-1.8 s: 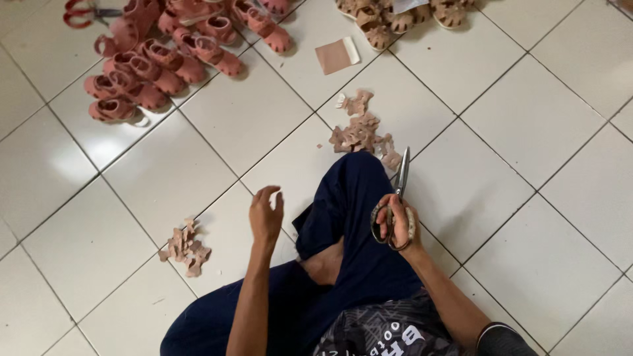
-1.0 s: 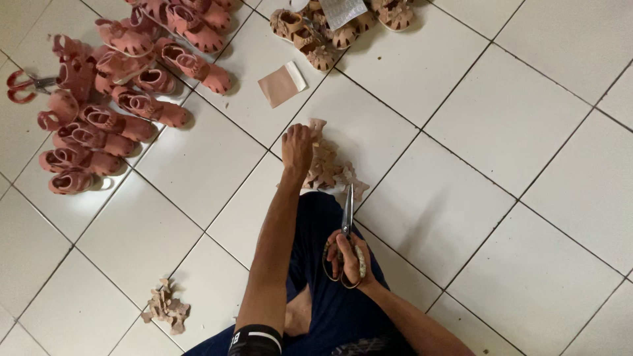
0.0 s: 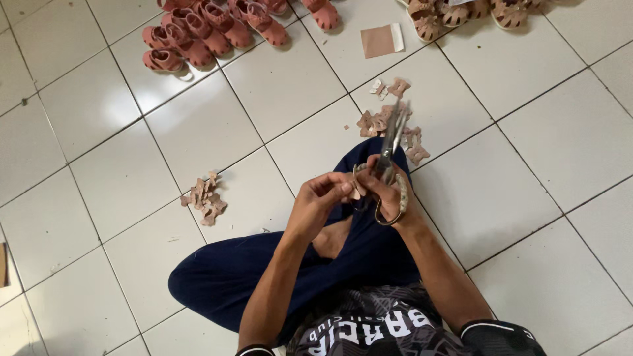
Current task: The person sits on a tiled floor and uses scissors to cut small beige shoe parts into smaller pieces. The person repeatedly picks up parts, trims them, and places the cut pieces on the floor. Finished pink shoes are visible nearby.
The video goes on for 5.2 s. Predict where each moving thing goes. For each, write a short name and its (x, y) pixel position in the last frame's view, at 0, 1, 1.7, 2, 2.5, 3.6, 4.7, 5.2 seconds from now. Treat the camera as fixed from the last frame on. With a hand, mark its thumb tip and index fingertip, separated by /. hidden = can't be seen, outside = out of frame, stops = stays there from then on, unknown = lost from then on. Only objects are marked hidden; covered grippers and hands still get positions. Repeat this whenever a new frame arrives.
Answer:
large metal scissors: (385, 164) (358, 221) (370, 221) (388, 226) (400, 228) (377, 221) (401, 235) (409, 246)
beige butterfly-shaped piece: (356, 188) (317, 177) (336, 179) (357, 181) (375, 184) (183, 216) hidden hidden
small beige bow-shaped piece: hidden hidden hidden hidden hidden (350, 176) (379, 188) (360, 183)
left hand: (347, 183)/(351, 183) (306, 175)/(316, 178) (329, 177)/(334, 182) (351, 180)/(359, 181) (368, 182)/(375, 182) (181, 211)/(178, 208) (367, 208)/(370, 184) (361, 190)/(359, 181)
right hand: (364, 176)/(367, 167) (351, 236)/(354, 230) (361, 235)/(363, 229) (379, 232)/(375, 235) (394, 232)/(387, 237) (391, 204)/(368, 230) (429, 220)/(389, 243) (453, 228)/(397, 262)

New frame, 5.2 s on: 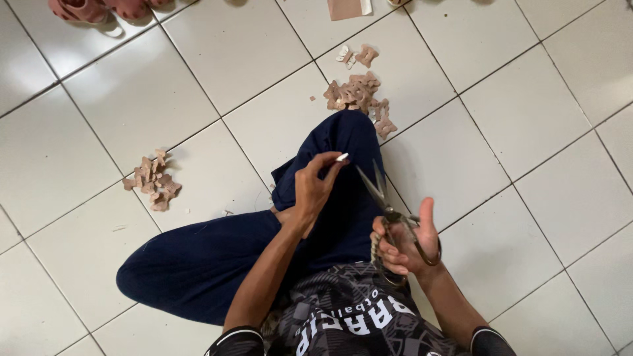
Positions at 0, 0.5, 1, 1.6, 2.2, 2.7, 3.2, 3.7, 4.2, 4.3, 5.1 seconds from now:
large metal scissors: (395, 219) (361, 211) (356, 214) (359, 216) (315, 208) (280, 220) (296, 218) (390, 135) (374, 47) (370, 43) (403, 134)
small beige bow-shaped piece: (342, 157) (323, 177) (317, 177) (317, 181) (138, 210) hidden hidden hidden hidden hidden hidden
beige butterfly-shaped piece: (367, 55) (367, 55) (367, 55) (367, 55) (367, 55) (367, 55) (367, 55) (367, 55) (359, 61) (356, 61) (358, 137)
left hand: (344, 165)/(341, 155) (314, 169)/(318, 163) (312, 170)/(315, 166) (311, 173)/(313, 167) (136, 201)/(131, 200) (181, 190)/(173, 180) (230, 186)/(232, 182) (244, 195)/(223, 188) (230, 196)/(234, 177) (238, 191)/(229, 175) (362, 139)/(364, 133)
right hand: (435, 198)/(385, 234) (354, 224)/(353, 216) (350, 227)/(349, 225) (353, 228)/(357, 231) (315, 204)/(312, 221) (281, 209)/(280, 233) (302, 199)/(295, 232) (379, 139)/(379, 145) (370, 46)/(379, 43) (368, 41)/(378, 35) (378, 137)/(395, 127)

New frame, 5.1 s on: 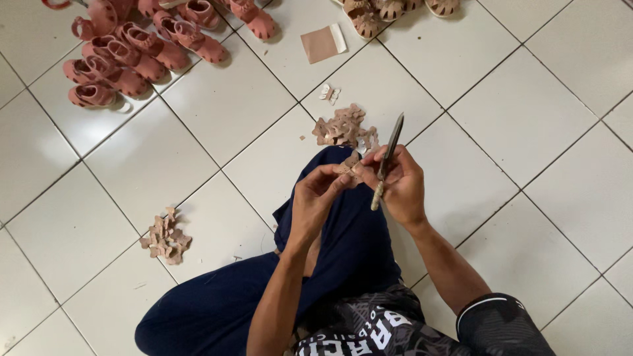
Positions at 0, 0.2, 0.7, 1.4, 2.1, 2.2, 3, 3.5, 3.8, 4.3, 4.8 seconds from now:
large metal scissors: (385, 166) (383, 162) (365, 203) (358, 235) (372, 235) (374, 235) (361, 254) (343, 245) (335, 235) (338, 236) (354, 245)
beige butterfly-shaped piece: (351, 168) (350, 186) (321, 176) (324, 187) (336, 192) (338, 194) (275, 221) (224, 236) (155, 259) hidden hidden
small beige bow-shaped piece: hidden hidden hidden hidden hidden hidden (332, 214) (318, 206) (310, 201) (312, 200) (327, 202)
left hand: (346, 177)/(348, 170) (344, 194)/(346, 193) (313, 189)/(313, 188) (312, 198)/(313, 197) (327, 199)/(330, 197) (331, 200)/(334, 198) (270, 221)/(267, 213) (212, 240)/(209, 235) (143, 263)/(128, 261) (262, 213)/(263, 202) (315, 197)/(321, 191)
right hand: (362, 172)/(376, 161) (358, 185)/(367, 170) (349, 218)/(353, 206) (352, 249)/(353, 246) (364, 246)/(372, 248) (365, 245)/(377, 252) (377, 233)/(354, 271) (356, 225)/(337, 258) (343, 214)/(329, 246) (344, 218)/(333, 249) (358, 239)/(353, 257)

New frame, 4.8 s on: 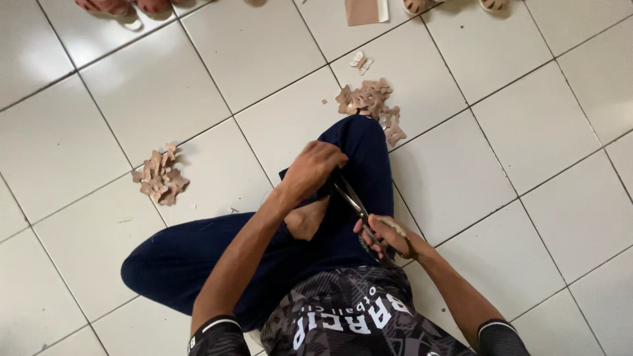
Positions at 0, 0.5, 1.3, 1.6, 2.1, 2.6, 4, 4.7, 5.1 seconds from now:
large metal scissors: (365, 218) (418, 162) (412, 177) (403, 207) (409, 208) (413, 197) (274, 189) (358, 178) (389, 47)
small beige bow-shaped piece: (350, 168) (378, 171) (372, 164) (377, 160) (384, 163) (378, 162) hidden hidden hidden
left hand: (336, 162)/(344, 157) (376, 171)/(379, 166) (371, 165)/(370, 158) (373, 160)/(371, 151) (379, 160)/(379, 154) (372, 160)/(371, 149) (151, 194)/(124, 196) (260, 172)/(247, 149) (256, 176)/(251, 172)
right hand: (372, 212)/(359, 229) (385, 173)/(395, 165) (396, 190)/(397, 175) (391, 223)/(396, 206) (398, 222)/(397, 217) (410, 207)/(398, 214) (266, 198)/(268, 204) (375, 175)/(348, 191) (382, 50)/(388, 45)

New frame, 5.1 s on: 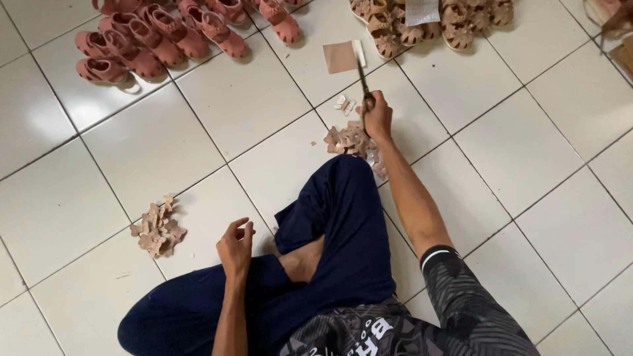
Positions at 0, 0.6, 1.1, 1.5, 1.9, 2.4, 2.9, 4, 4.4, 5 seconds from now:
large metal scissors: (366, 94) (343, 98) (367, 144) (384, 239) (377, 254) (380, 255) (380, 256) (386, 255) (379, 259) (375, 261)
beige butterfly piece with white back: (345, 105) (337, 109) (350, 164) (347, 184) (343, 194) (355, 203) (357, 200) (362, 214) (346, 215) (312, 210)
left hand: (250, 223)/(245, 219) (301, 183)/(301, 178) (337, 176)/(342, 159) (337, 190)/(343, 187) (336, 203)/(341, 200) (348, 211)/(350, 209) (347, 209)/(348, 205) (351, 217)/(353, 216) (337, 212)/(339, 210) (309, 208)/(301, 199)
right hand: (360, 97)/(365, 93) (343, 96)/(343, 85) (356, 160)/(356, 152) (375, 248)/(371, 244) (372, 266)/(369, 263) (377, 266)/(369, 268) (366, 264)/(368, 259) (375, 267)/(380, 262) (375, 263)/(378, 278) (371, 264)/(374, 281)

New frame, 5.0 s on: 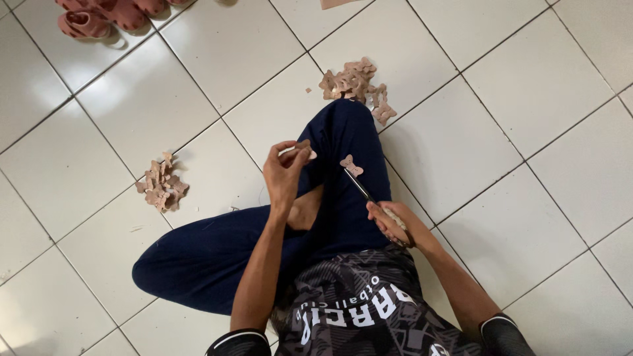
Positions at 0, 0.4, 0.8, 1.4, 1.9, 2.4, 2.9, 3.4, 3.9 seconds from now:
large metal scissors: (375, 204) (374, 203) (377, 208) (401, 164) (401, 173) (403, 158) (371, 190) (373, 194) (340, 182)
beige butterfly piece with white back: (305, 150) (191, 168) (185, 173) (185, 173) (185, 173) (185, 173) hidden hidden hidden
small beige bow-shaped piece: (351, 165) (348, 166) (353, 170) (361, 180) (364, 165) (355, 165) (323, 149) (331, 155) (267, 174)
left hand: (304, 151)/(296, 144) (207, 165)/(182, 155) (350, 174)/(359, 163) (359, 182)/(356, 171) (360, 179)/(360, 170) (353, 176)/(353, 176) (326, 158)/(328, 158) (330, 161)/(331, 162) (274, 178)/(270, 171)
right hand: (370, 205)/(374, 223) (367, 204)/(375, 222) (371, 211)/(377, 226) (371, 180)/(379, 170) (372, 177)/(383, 171) (374, 170)/(379, 162) (355, 210)/(372, 186) (357, 212)/(372, 192) (329, 192)/(335, 199)

